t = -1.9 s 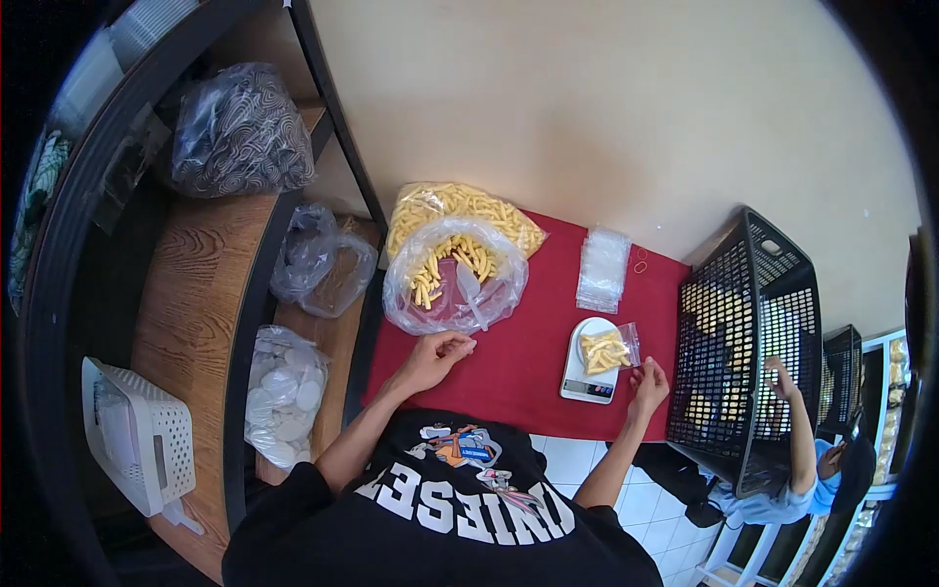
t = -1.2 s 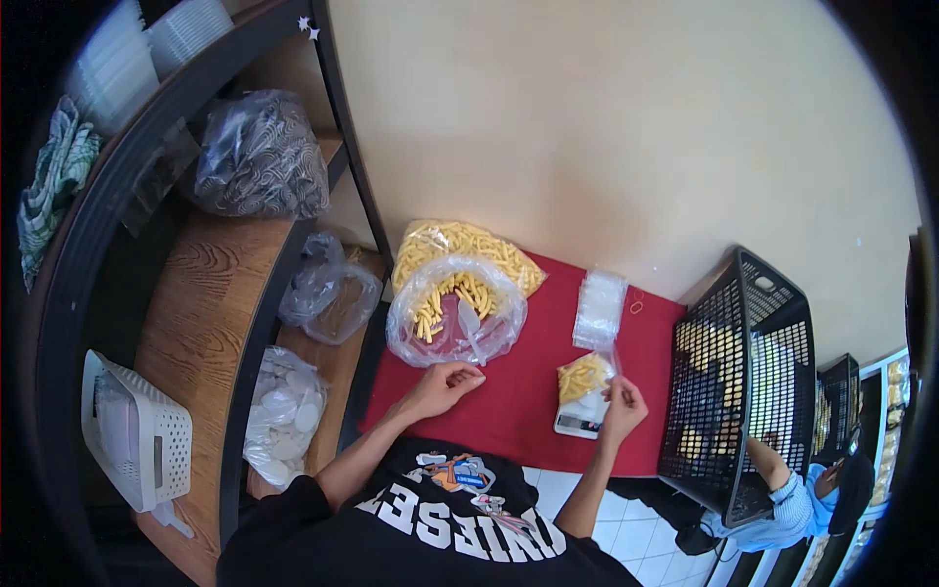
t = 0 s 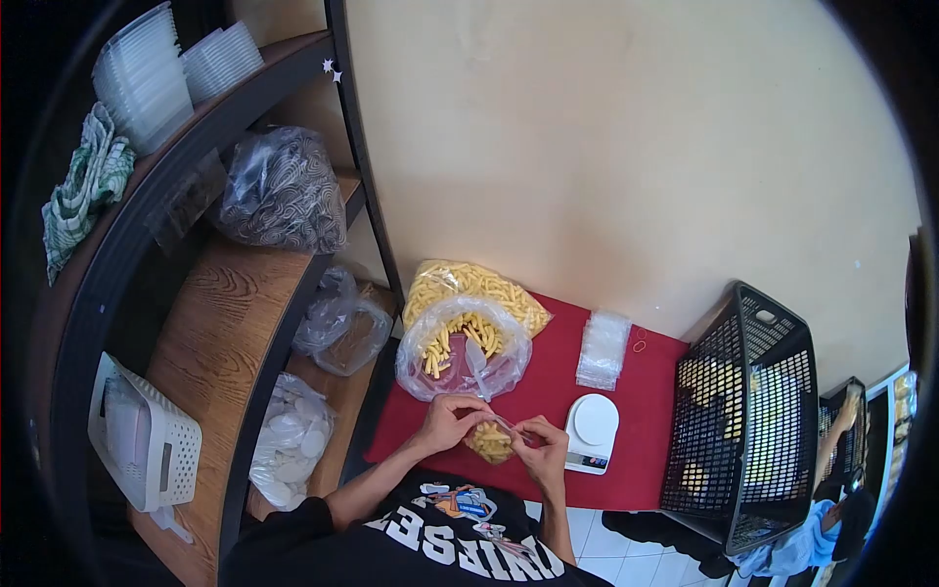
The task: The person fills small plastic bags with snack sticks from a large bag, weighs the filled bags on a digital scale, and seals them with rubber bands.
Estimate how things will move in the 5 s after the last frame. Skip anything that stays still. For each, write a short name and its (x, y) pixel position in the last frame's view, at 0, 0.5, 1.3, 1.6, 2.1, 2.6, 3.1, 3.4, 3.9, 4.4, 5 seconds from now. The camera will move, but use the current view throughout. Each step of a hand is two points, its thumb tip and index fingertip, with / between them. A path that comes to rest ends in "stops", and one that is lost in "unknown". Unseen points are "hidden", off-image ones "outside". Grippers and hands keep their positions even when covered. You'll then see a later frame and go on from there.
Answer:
small clear zip bag of snack sticks: (491, 439) (493, 436) (492, 436) (492, 421) (756, 341) hidden hidden hidden hidden hidden hidden
small clear zip bag for snack sticks: hidden hidden hidden hidden hidden hidden (602, 345) (531, 376) (493, 420) (467, 402) (509, 419)
a few empty clear zip bags: hidden hidden hidden hidden hidden hidden hidden hidden (602, 427) (576, 357) (600, 345)
left hand: (488, 414)/(489, 412) (488, 415)/(491, 412) (490, 421)/(497, 420) (472, 400)/(478, 399) (455, 401)/(456, 389) (465, 414)/(464, 403) (464, 420)/(464, 408) (499, 426)/(496, 392) (473, 404)/(482, 409) (472, 406)/(475, 395) (500, 437)/(507, 420)
right hand: (515, 433)/(516, 429) (510, 432)/(514, 424) (502, 434)/(507, 424) (523, 442)/(525, 434) (730, 412)/(726, 401) (580, 372)/(595, 371) (614, 362)/(615, 363) (546, 391)/(546, 394) (626, 427)/(617, 419) (595, 377)/(595, 379) (501, 425)/(504, 432)

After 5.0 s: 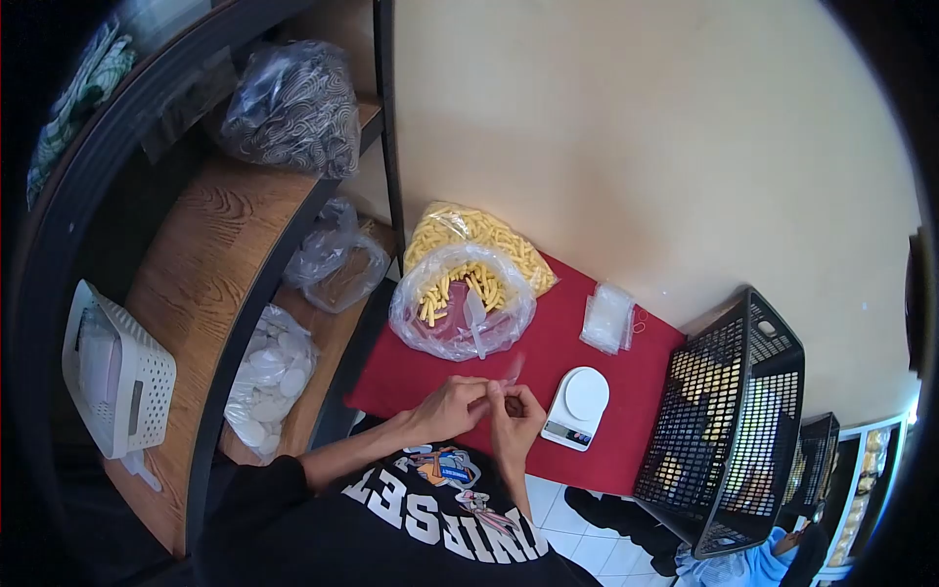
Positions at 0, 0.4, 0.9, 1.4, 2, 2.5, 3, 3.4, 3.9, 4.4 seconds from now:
small clear zip bag for snack sticks: (506, 382) (480, 391) (463, 388) (482, 400) (485, 397) (485, 388) (415, 371) (410, 370) (416, 384) (417, 375)
translucent plastic scoop: (474, 311) (474, 311) (474, 311) (474, 311) (474, 311) (474, 311) (474, 311) (474, 311) (482, 302) (491, 290)
left hand: (494, 400)/(505, 383) (481, 397)/(480, 390) (489, 392)/(473, 399) (488, 398)/(462, 401) (465, 398)/(459, 396) (480, 414)/(486, 371) (441, 356)/(422, 338) (439, 345)/(423, 332) (448, 364)/(433, 350) (449, 347)/(436, 334)
right hand: (497, 387)/(498, 395) (491, 398)/(494, 392) (473, 407)/(486, 382) (489, 400)/(502, 396) (498, 397)/(503, 393) (482, 395)/(492, 376) (485, 342)/(495, 337) (495, 343)/(494, 355) (495, 314)/(490, 318) (500, 292)/(491, 301)

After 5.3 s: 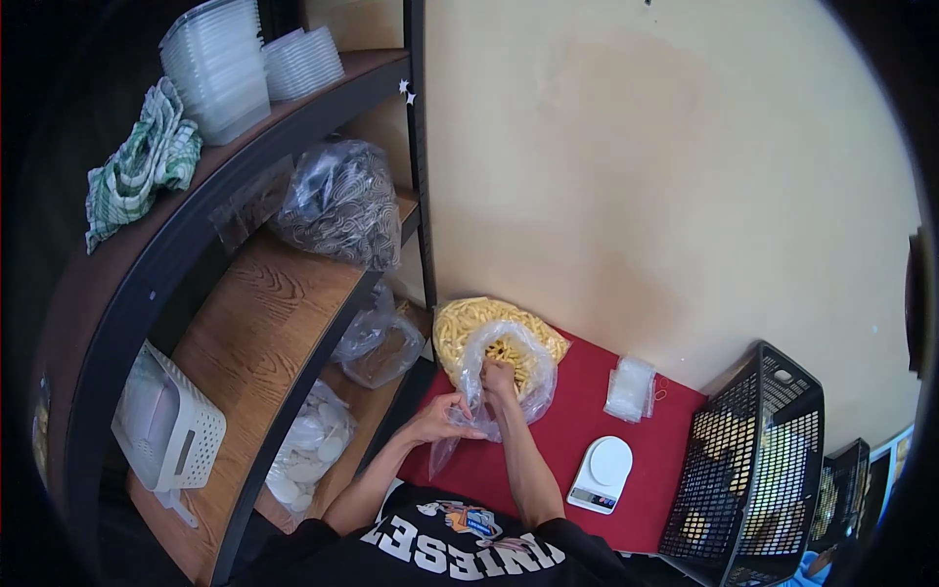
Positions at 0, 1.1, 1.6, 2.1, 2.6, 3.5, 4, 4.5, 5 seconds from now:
small clear zip bag for snack sticks: (443, 449) (444, 459) (484, 446) (542, 437) (528, 416) (447, 434) (447, 435) (434, 419) (441, 416)
large clear bag of yellow snack sticks: (500, 357) (531, 382) (522, 387) (523, 386) (523, 386) (530, 388) (527, 387) (520, 379) (520, 384)
translucent plastic scoop: hidden (536, 415) (552, 429) (554, 444) (546, 429) (530, 412) (518, 398) (528, 396) (553, 424)
left hand: (476, 436)/(467, 418) (483, 449)/(465, 425) (516, 449)/(498, 412) (546, 444)/(547, 416) (549, 422)/(537, 398) (475, 407)/(476, 401) (480, 410)/(476, 403) (460, 391)/(454, 383) (470, 408)/(446, 386)
right hand: (480, 356)/(477, 366) (541, 419)/(532, 428) (583, 427)/(576, 436) (559, 424)/(561, 434) (554, 395)/(560, 397) (558, 405)/(548, 412) (527, 388)/(519, 389) (541, 387)/(532, 388) (588, 432)/(576, 436)

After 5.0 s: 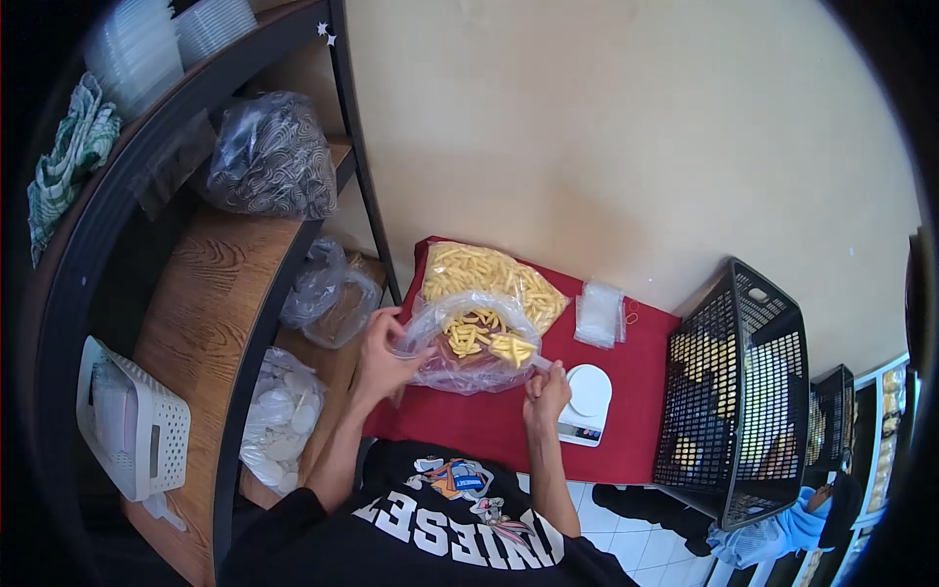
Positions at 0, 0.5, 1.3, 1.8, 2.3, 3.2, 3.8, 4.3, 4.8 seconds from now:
small clear zip bag for snack sticks: (401, 361) (492, 354) (474, 347) (410, 370) (392, 368) (410, 368) (465, 357) (456, 411) (590, 388)
translucent plastic scoop: (516, 351) (520, 348) (507, 345) (517, 340) (475, 345) (506, 348) (542, 334) (477, 344) (477, 344)
left hand: (429, 348)/(401, 328) (510, 361)/(494, 334) (496, 356)/(488, 332) (382, 338)/(423, 321) (357, 339)/(415, 317) (428, 341)/(434, 320) (488, 365)/(482, 330) (453, 388)/(510, 351) (457, 399)/(469, 392)
right hand: (560, 362)/(548, 366) (568, 338)/(555, 351) (551, 344)/(542, 350) (553, 336)/(542, 343) (500, 334)/(494, 345) (555, 346)/(545, 359) (598, 345)/(576, 354) (493, 397)/(494, 377) (615, 390)/(619, 388)

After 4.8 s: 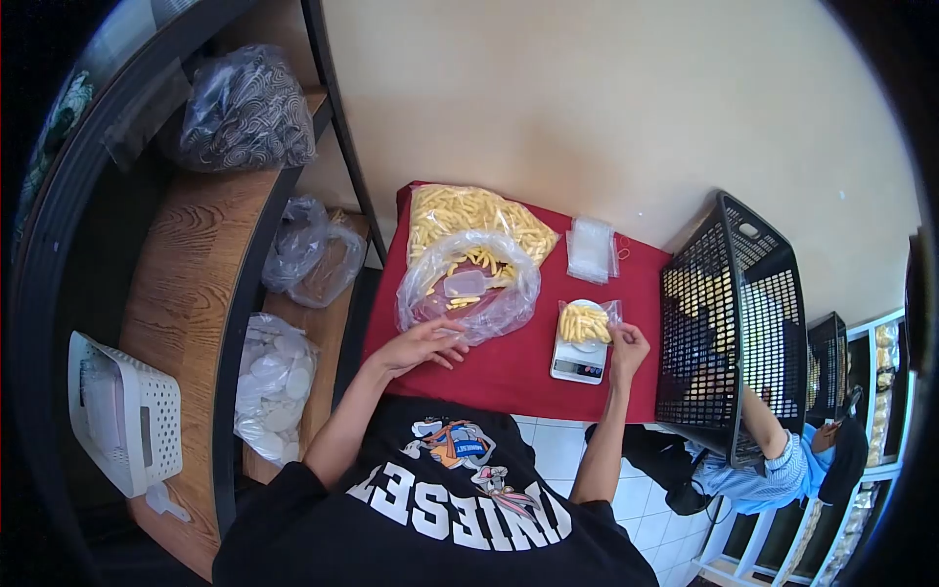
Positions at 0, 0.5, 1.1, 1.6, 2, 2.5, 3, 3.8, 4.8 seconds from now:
small clear zip bag for snack sticks: (588, 323) (589, 323) (589, 324) (564, 319) (492, 331) (456, 388) (495, 374) (587, 392) (551, 400)
left hand: (454, 339)/(465, 332) (442, 339)/(453, 335) (436, 343)/(446, 337) (421, 351)/(431, 347) (455, 328)/(450, 297) (456, 354)/(463, 350) (473, 349)/(478, 347) (583, 371)/(588, 367) (542, 383)/(554, 379)
right hand: (614, 324)/(618, 322) (640, 352)/(641, 353) (619, 333)/(615, 336) (588, 327)/(591, 322) (534, 345)/(543, 322) (494, 378)/(504, 350) (518, 364)/(522, 337) (604, 386)/(611, 361) (567, 396)/(575, 366)

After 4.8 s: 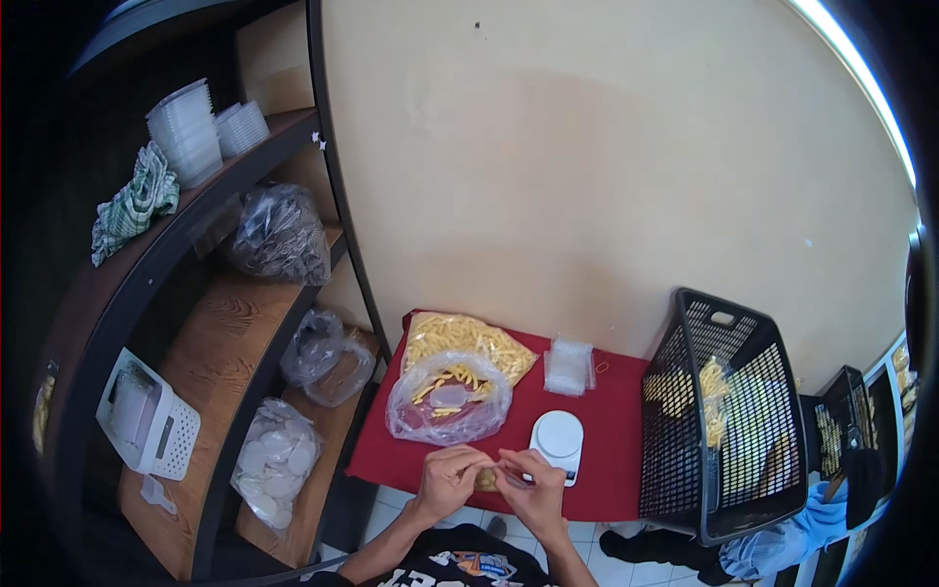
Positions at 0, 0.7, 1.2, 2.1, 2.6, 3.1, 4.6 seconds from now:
small clear zip bag for snack sticks: (487, 477) (436, 449) (676, 393) hidden hidden hidden hidden
empty small clear zip bag: hidden hidden hidden (565, 364) (555, 371) (552, 378) (451, 493)
left hand: (480, 463)/(490, 460) (420, 440)/(427, 438) (411, 453)/(411, 441) (395, 470)/(395, 456) (394, 467)/(399, 454) (407, 472)/(413, 465) (453, 470)/(463, 450)
right hand: (500, 474)/(506, 448) (483, 486)/(492, 458) (701, 426)/(700, 417) (541, 381)/(555, 379) (558, 391)/(564, 389) (555, 390)/(563, 389) (461, 463)/(462, 449)

